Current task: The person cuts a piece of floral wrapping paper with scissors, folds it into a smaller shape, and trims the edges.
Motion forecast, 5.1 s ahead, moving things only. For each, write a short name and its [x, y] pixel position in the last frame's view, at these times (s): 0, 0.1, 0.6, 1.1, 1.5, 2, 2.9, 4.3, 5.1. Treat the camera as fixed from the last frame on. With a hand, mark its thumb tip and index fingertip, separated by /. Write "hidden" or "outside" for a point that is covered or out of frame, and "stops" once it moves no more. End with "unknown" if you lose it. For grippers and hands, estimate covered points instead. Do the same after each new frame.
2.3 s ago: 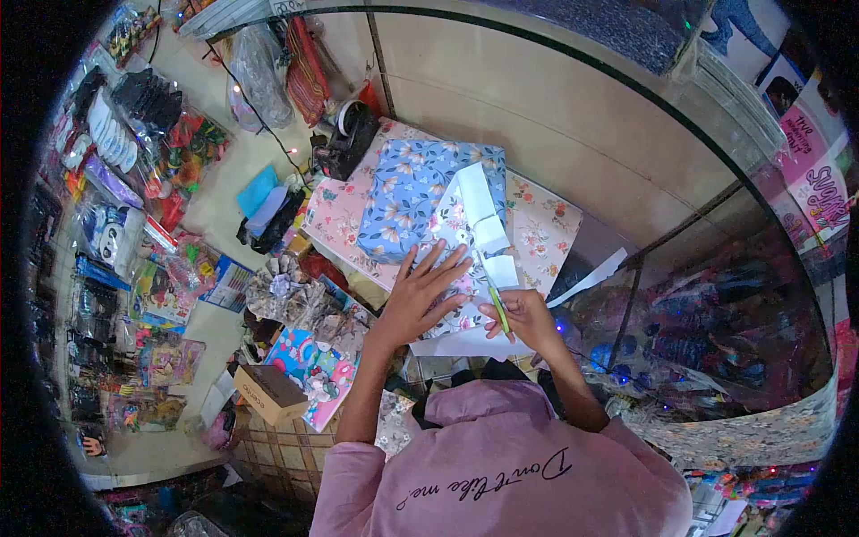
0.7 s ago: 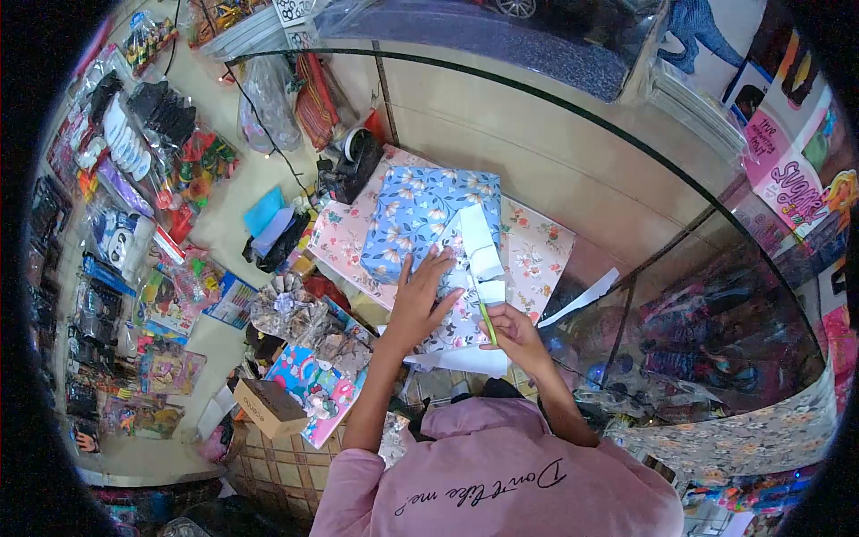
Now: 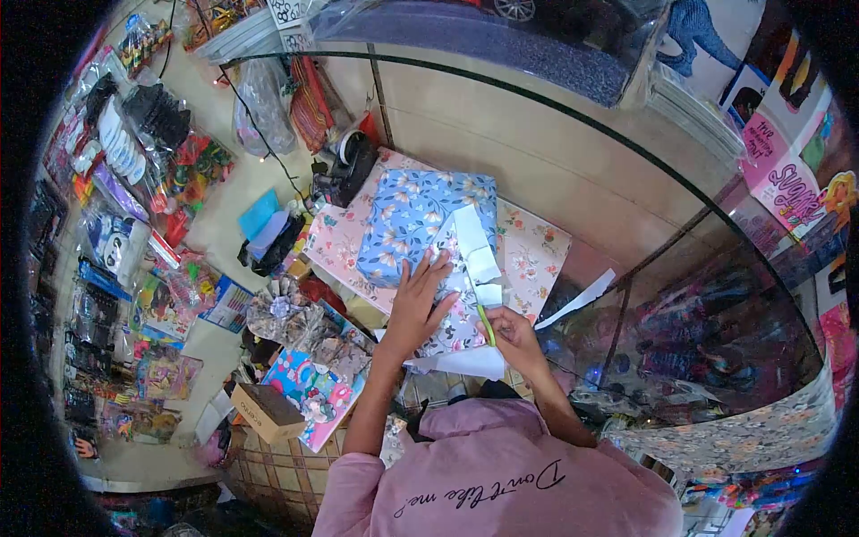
green-handled scissors: [482, 315] [481, 315] [486, 318] [482, 326] [487, 335] [489, 336] [498, 335] [513, 321] [512, 316]
grey paper with pink roses and white back: [451, 301] [451, 302] [455, 311] [444, 316] [447, 323] [448, 331] [459, 341] [480, 344] [480, 343]
white paper offcut: [476, 251] [477, 252] [478, 253] [469, 252] [468, 257] [470, 260] [487, 263] [501, 259] [509, 267]
left hand: [454, 297]/[449, 269] [454, 298]/[450, 270] [457, 307]/[452, 277] [434, 280]/[428, 253] [437, 294]/[434, 261] [441, 303]/[437, 268] [454, 304]/[450, 279] [476, 313]/[473, 291] [477, 301]/[481, 281]
right hand: [478, 329]/[480, 322] [476, 328]/[478, 321] [479, 326]/[479, 318] [476, 335]/[478, 324] [484, 348]/[484, 329] [488, 353]/[487, 332] [492, 347]/[494, 328] [500, 335]/[503, 317] [496, 328]/[502, 315]

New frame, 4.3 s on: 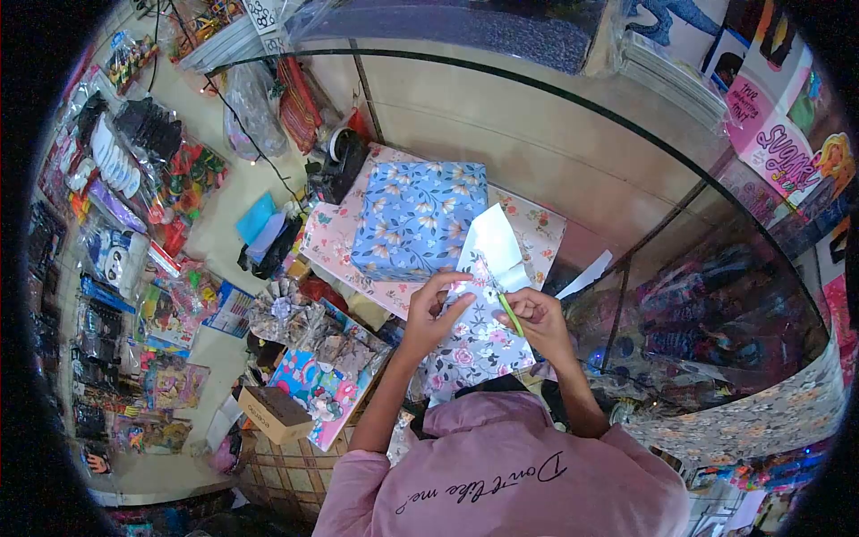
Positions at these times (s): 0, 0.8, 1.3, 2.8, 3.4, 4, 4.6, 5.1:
green-handled scissors: [506, 306] [505, 303] [523, 296] [571, 297] [583, 299] stops
grey paper with pink roses and white back: [476, 332] [477, 331] [492, 329] [463, 255] [468, 264] stops
white paper offcut: [495, 246] [504, 253] [520, 252] [541, 265] [546, 263] [524, 379] [464, 400] [491, 438]
long narrow white paper strip: [587, 275] [587, 275] [587, 275] [587, 275] [587, 275] [587, 275] [593, 260] [492, 434]
left hand: [471, 301]/[467, 278] [472, 288]/[474, 268] [494, 288]/[499, 269] [436, 259]/[419, 245] [480, 406]/[479, 398] [512, 366]/[508, 349] [441, 387]/[452, 382] [484, 408]/[497, 401]
right hand: [497, 322]/[499, 304] [493, 315]/[498, 301] [511, 306]/[515, 297] [572, 308]/[583, 294] [523, 291]/[525, 272] [543, 381]/[537, 376] [613, 267]/[610, 262] [496, 442]/[491, 437]

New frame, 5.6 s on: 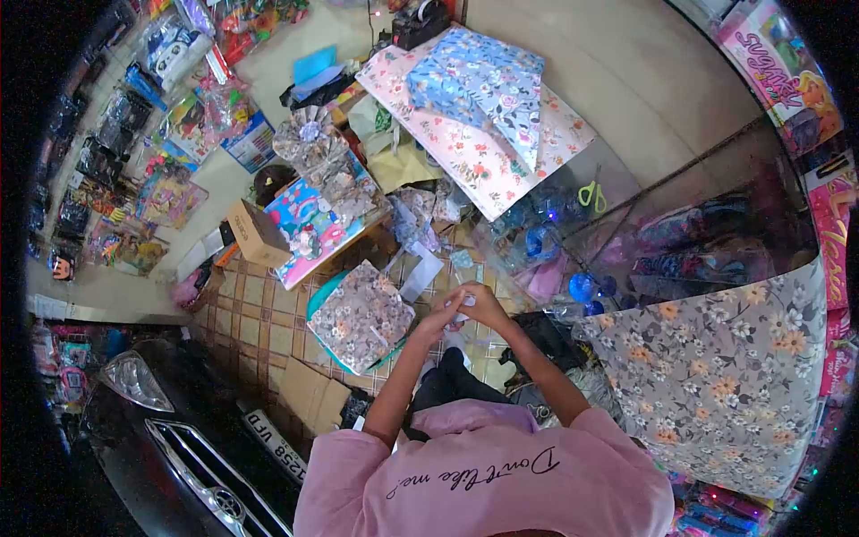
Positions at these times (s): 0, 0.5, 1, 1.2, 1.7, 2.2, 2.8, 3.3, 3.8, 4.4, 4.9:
white paper offcut: [463, 303] [425, 351] [441, 301] [421, 225] hidden hidden hidden hidden hidden hidden hidden
long narrow white paper strip: [463, 303] [425, 351] [441, 301] [421, 225] hidden hidden hidden hidden hidden hidden hidden
grey paper piece with orange and white flowers: [361, 317] [361, 317] [361, 317] [361, 317] [357, 308] [389, 278] [370, 293] [361, 311] [384, 279] [413, 247] [435, 234]
left hand: [459, 289]/[466, 298] [407, 329]/[419, 334] [415, 300]/[425, 298] [383, 272]/[394, 266] [364, 328]/[351, 328] [348, 306]/[360, 298] [343, 333]/[342, 328] [299, 337]/[309, 316] [305, 331]/[315, 311] [438, 313]/[418, 290] [405, 282]/[402, 276]
right hand: [454, 307]/[450, 296] [441, 332]/[428, 328] [442, 284]/[443, 293] [439, 214]/[436, 217] [399, 300]/[402, 294] [402, 311]/[398, 302] [403, 361]/[390, 342] [449, 311]/[467, 269] [479, 302]/[466, 297] [405, 283]/[415, 272] [437, 246]/[443, 241]

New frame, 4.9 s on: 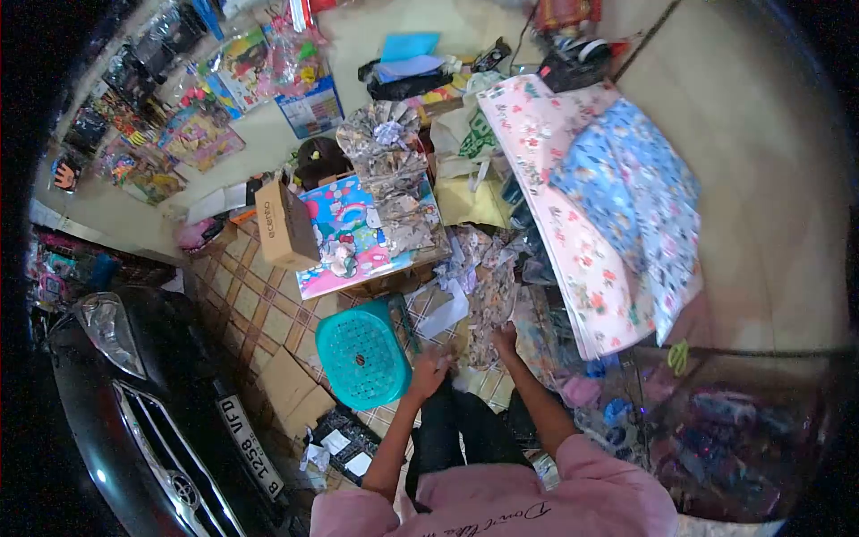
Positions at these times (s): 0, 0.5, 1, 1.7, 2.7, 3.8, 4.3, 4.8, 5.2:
grey paper piece with orange and white flowers: [493, 306] [455, 264] [464, 247] [461, 241] [461, 244] hidden hidden hidden hidden
left hand: [449, 361]/[446, 349] [400, 320]/[392, 308] [399, 321]/[396, 315] [460, 273]/[456, 259] [462, 290]/[468, 288] [598, 328]/[594, 297] [651, 324]/[651, 297] [661, 300]/[658, 273] [663, 295]/[661, 267]
right hand: [490, 321]/[497, 315] [467, 270]/[470, 257] [455, 254]/[461, 240] [459, 254]/[475, 241] [468, 257]/[466, 255] [696, 340]/[709, 321] [664, 307]/[679, 288] [672, 288]/[683, 271] [668, 290]/[674, 273]

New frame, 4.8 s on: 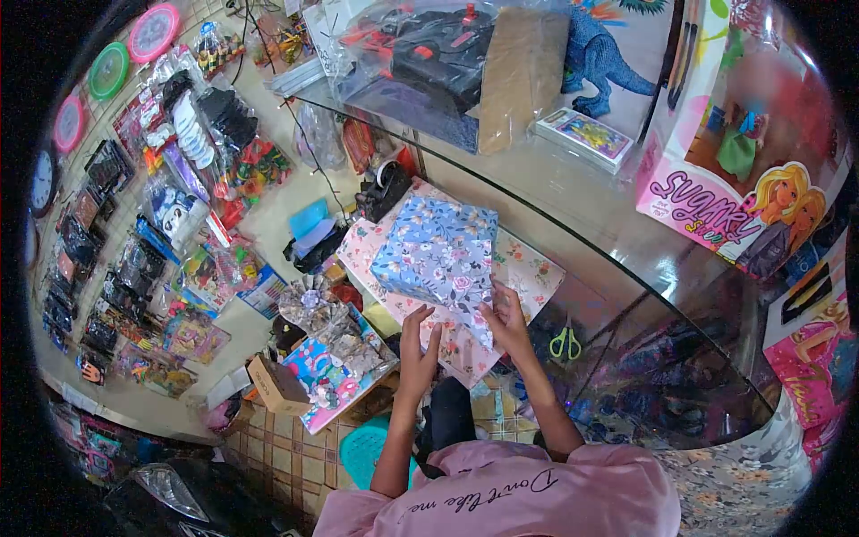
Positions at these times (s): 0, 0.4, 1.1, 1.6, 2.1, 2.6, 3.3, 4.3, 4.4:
grey paper with pink roses and white back: [454, 275] [456, 275] [461, 280] [496, 298] [446, 327] [449, 343] [442, 318] [470, 329] [470, 328]
blue floral gift box: [432, 244] [432, 244] [432, 244] [432, 244] [432, 244] [432, 244] [439, 230] [447, 219] [447, 219]
left hand: [438, 326]/[431, 311] [445, 321]/[438, 305] [430, 288]/[431, 286] [476, 315]/[481, 301] [428, 324]/[431, 312] [412, 314]/[417, 307] [404, 270]/[392, 236] [450, 351]/[467, 331] [446, 350]/[465, 333]
right hand: [480, 307]/[495, 286] [484, 309]/[490, 293] [502, 319]/[505, 306] [523, 326]/[534, 311] [486, 366]/[503, 354] [520, 365]/[517, 354] [485, 344]/[494, 327] [471, 365]/[475, 340] [471, 364]/[475, 341]

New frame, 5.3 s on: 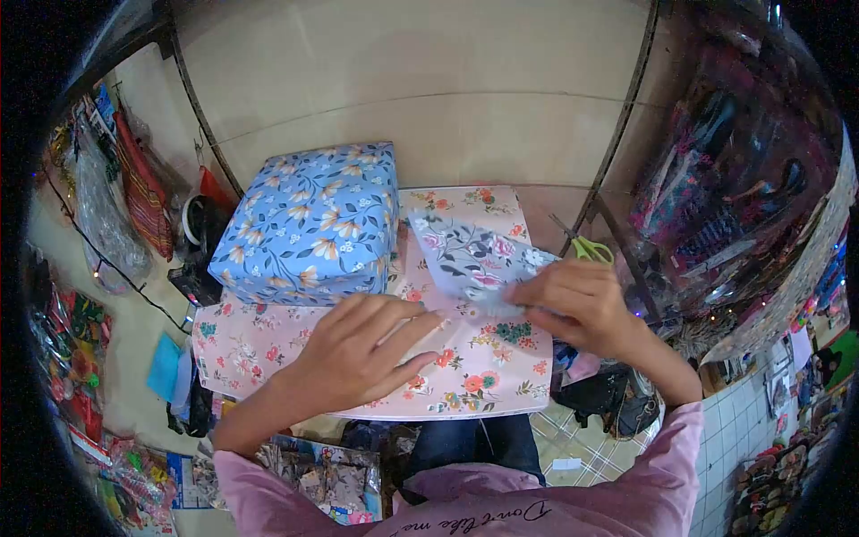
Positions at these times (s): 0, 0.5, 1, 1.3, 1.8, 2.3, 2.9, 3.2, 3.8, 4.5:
grey paper with pink roses and white back: [476, 264] [517, 316] [514, 269] [504, 281] [495, 291] [506, 310] [507, 327] [516, 338] [508, 307] [504, 301]
left hand: [424, 361]/[433, 321] [468, 351]/[475, 286] [464, 381]/[461, 334] [452, 355]/[457, 327] [470, 375]/[488, 301] [435, 423]/[483, 325] [429, 391]/[458, 318] [438, 383]/[459, 320] [434, 350]/[439, 327] [432, 333]/[425, 325]
right hand: [533, 311]/[518, 292] [523, 274]/[519, 289] [554, 188]/[557, 190] [560, 249]/[551, 212] [531, 345]/[507, 291] [593, 407]/[540, 310] [605, 387]/[551, 317] [614, 407]/[564, 328] [589, 308]/[579, 299] [582, 323]/[578, 316]

